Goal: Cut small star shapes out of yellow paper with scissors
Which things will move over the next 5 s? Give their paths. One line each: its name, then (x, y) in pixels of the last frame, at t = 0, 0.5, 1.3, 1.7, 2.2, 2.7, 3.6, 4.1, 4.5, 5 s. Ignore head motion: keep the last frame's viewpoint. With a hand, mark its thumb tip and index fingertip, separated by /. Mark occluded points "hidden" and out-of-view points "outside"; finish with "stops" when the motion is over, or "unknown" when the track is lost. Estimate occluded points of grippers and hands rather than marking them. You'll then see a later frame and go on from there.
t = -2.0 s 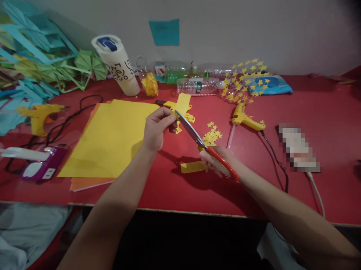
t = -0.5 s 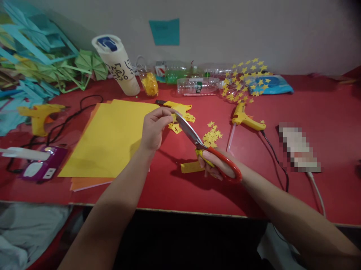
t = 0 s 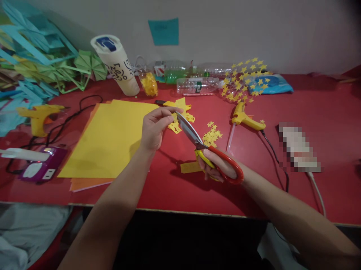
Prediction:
red and yellow handled scissors: (202, 146) (202, 147) (202, 147) (202, 147) (209, 139) (211, 134) (205, 145) stops
yellow paper strip with star outlines: (179, 106) (179, 104) (177, 103) (178, 104) (189, 141) (186, 150) stops
left hand: (173, 118)/(171, 123) (170, 120)/(169, 124) (171, 118)/(169, 125) (171, 118)/(169, 124) (182, 137)/(180, 140) (197, 154)/(195, 156) (177, 118)/(174, 120) (174, 117)/(173, 120) (173, 117)/(173, 122) (173, 117)/(171, 123)
right hand: (200, 150)/(202, 167) (201, 151)/(203, 170) (200, 148)/(204, 171) (201, 149)/(207, 169) (207, 143)/(208, 161) (197, 151)/(203, 152) (193, 158)/(206, 160) (194, 157)/(208, 163) (197, 154)/(207, 163) (197, 155)/(208, 163)

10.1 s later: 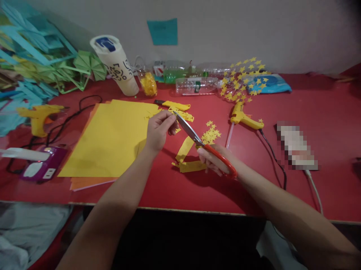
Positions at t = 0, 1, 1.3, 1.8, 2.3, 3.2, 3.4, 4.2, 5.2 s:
red and yellow handled scissors: (202, 145) (232, 120) (231, 121) (222, 125) (219, 128) (226, 124) (220, 126) (204, 142) (203, 145)
yellow paper strip with star outlines: (184, 149) (184, 149) (184, 149) (187, 144) (189, 141) (208, 132) (182, 107) (168, 93) (172, 90)
left hand: (175, 115)/(175, 125) (206, 143)/(201, 142) (192, 139)/(184, 137) (187, 144)/(182, 146) (188, 138)/(186, 134) (200, 143)/(191, 150) (184, 125)/(181, 131) (171, 115)/(170, 122) (173, 116)/(172, 123)
right hand: (190, 150)/(205, 162) (219, 119)/(221, 137) (217, 120)/(221, 137) (208, 125)/(215, 140) (202, 131)/(213, 143) (208, 131)/(218, 143) (207, 132)/(215, 144) (194, 151)/(211, 156) (195, 153)/(205, 163)

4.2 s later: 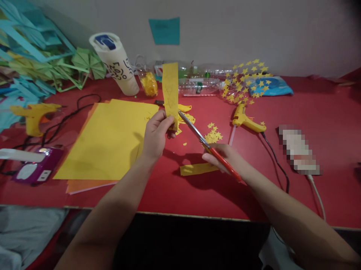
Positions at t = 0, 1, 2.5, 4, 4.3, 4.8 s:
yellow paper strip with star outlines: (170, 94) (174, 92) (176, 95) (157, 95) (158, 96) (157, 101)
right hand: (196, 155)/(213, 160) (197, 157)/(207, 167) (194, 158)/(207, 167) (201, 158)/(207, 168) (195, 158)/(206, 168) (192, 156)/(204, 168)

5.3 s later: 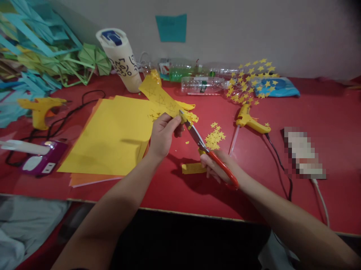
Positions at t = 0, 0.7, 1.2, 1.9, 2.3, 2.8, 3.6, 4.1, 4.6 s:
yellow paper strip with star outlines: (161, 97) (163, 97) (178, 92) (193, 96) (197, 106) (198, 110) (196, 113) (197, 107) (194, 95)
left hand: (181, 117)/(180, 124) (181, 118)/(181, 125) (175, 115)/(171, 122) (174, 112)/(173, 117) (173, 113)/(172, 116) (172, 115)/(173, 118) (171, 116)/(171, 120) (172, 115)/(172, 120) (177, 117)/(173, 125)

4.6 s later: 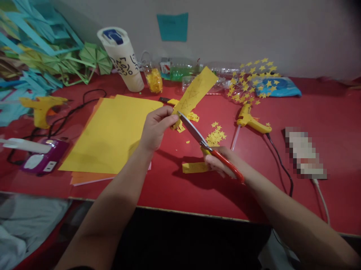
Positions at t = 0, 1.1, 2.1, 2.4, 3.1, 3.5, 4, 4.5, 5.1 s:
yellow paper strip with star outlines: (195, 94) (193, 91) (198, 95) (201, 117) (196, 122) (194, 126) (188, 128) (188, 128) (187, 131)
left hand: (178, 116)/(175, 124) (182, 117)/(178, 126) (178, 116)/(175, 123) (174, 111)/(172, 117) (178, 109)/(178, 118) (175, 111)/(170, 121) (175, 114)/(171, 124) (175, 115)/(174, 124) (174, 116)/(170, 125)

